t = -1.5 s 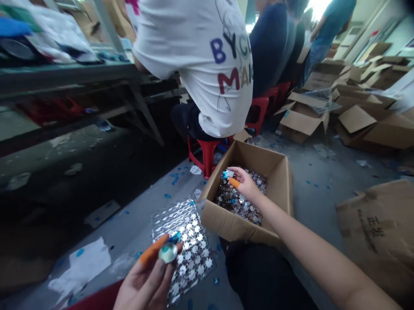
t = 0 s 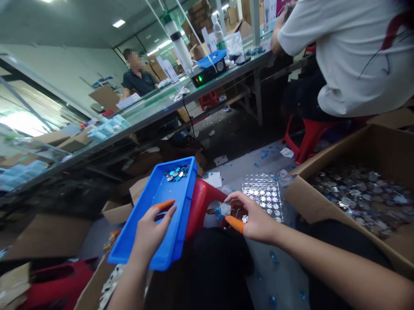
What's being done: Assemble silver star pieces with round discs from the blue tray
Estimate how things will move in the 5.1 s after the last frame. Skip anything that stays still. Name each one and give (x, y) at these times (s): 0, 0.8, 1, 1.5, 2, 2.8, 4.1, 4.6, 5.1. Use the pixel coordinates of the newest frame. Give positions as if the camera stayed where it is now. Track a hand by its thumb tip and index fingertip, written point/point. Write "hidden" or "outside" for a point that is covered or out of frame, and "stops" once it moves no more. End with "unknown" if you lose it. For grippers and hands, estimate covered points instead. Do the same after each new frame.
silver star piece with wires: (224, 209) outside outside outside hidden outside outside outside outside
blue film scrap: (219, 214) outside outside hidden hidden hidden hidden hidden hidden
pale adhesive backing scrap: hidden hidden hidden hidden hidden hidden outside (143, 264) (148, 270)
left hand: (177, 209)/(174, 204) outside outside outside unknown
right hand: (227, 221)/(226, 205) outside outside outside unknown

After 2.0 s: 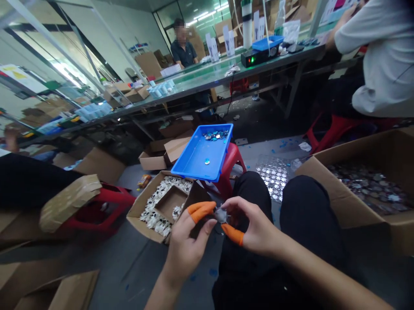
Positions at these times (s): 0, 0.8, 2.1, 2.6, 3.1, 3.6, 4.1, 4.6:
silver star piece with wires: (221, 215) (236, 209) (238, 216) (249, 208) (247, 208) (251, 204) (255, 196) (255, 197)
pale adhesive backing scrap: hidden hidden (210, 190) (199, 173) (201, 177) stops
left hand: (211, 222)/(212, 207) (224, 219)/(231, 209) (208, 191)/(206, 191) (200, 172)/(200, 173) (201, 180)/(201, 178) (202, 163)/(201, 162) (208, 153)/(205, 154) unknown
right hand: (224, 231)/(222, 211) (237, 224)/(231, 203) (244, 226)/(235, 209) (253, 215)/(247, 202) (251, 215)/(245, 204) (254, 209)/(249, 199) (257, 201)/(253, 194) (258, 201)/(254, 193)

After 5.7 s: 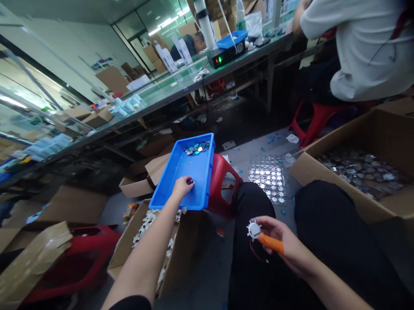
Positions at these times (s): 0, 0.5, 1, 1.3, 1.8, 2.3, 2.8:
silver star piece with wires: (254, 229) (256, 227) (246, 257) (246, 263) (257, 277) (260, 286) (265, 301)
round mirror disc: (190, 183) (187, 175) (240, 268) (246, 282) (259, 298) (263, 304) hidden
left hand: (195, 181)/(192, 179) (191, 177)/(186, 171) (234, 266)/(235, 246) (238, 280)/(240, 259) (247, 290)/(254, 273) (253, 296)/(262, 289) (258, 309)/(268, 301)
right hand: (257, 240)/(251, 224) (260, 241)/(253, 221) (250, 286)/(239, 246) (251, 293)/(238, 247) (258, 302)/(244, 258) outside/(247, 270) outside/(249, 279)

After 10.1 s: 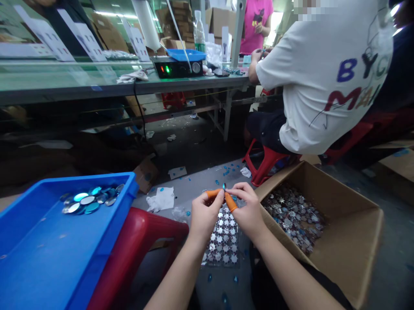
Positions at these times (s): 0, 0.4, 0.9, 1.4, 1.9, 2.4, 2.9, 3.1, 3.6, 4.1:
right hand: (229, 197)/(224, 191) (227, 197)/(223, 194) (226, 199)/(222, 195) (227, 197)/(223, 194) (229, 197)/(224, 196) (224, 196)/(223, 194) (227, 198)/(228, 197) (229, 197)/(230, 197) (226, 200)/(228, 198) (234, 190)/(233, 190)

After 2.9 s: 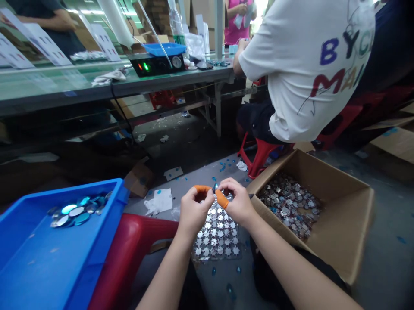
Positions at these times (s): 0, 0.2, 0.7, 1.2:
right hand: (216, 195)/(217, 193) (218, 194)/(219, 193) (215, 197)/(217, 195) (222, 187)/(222, 186)

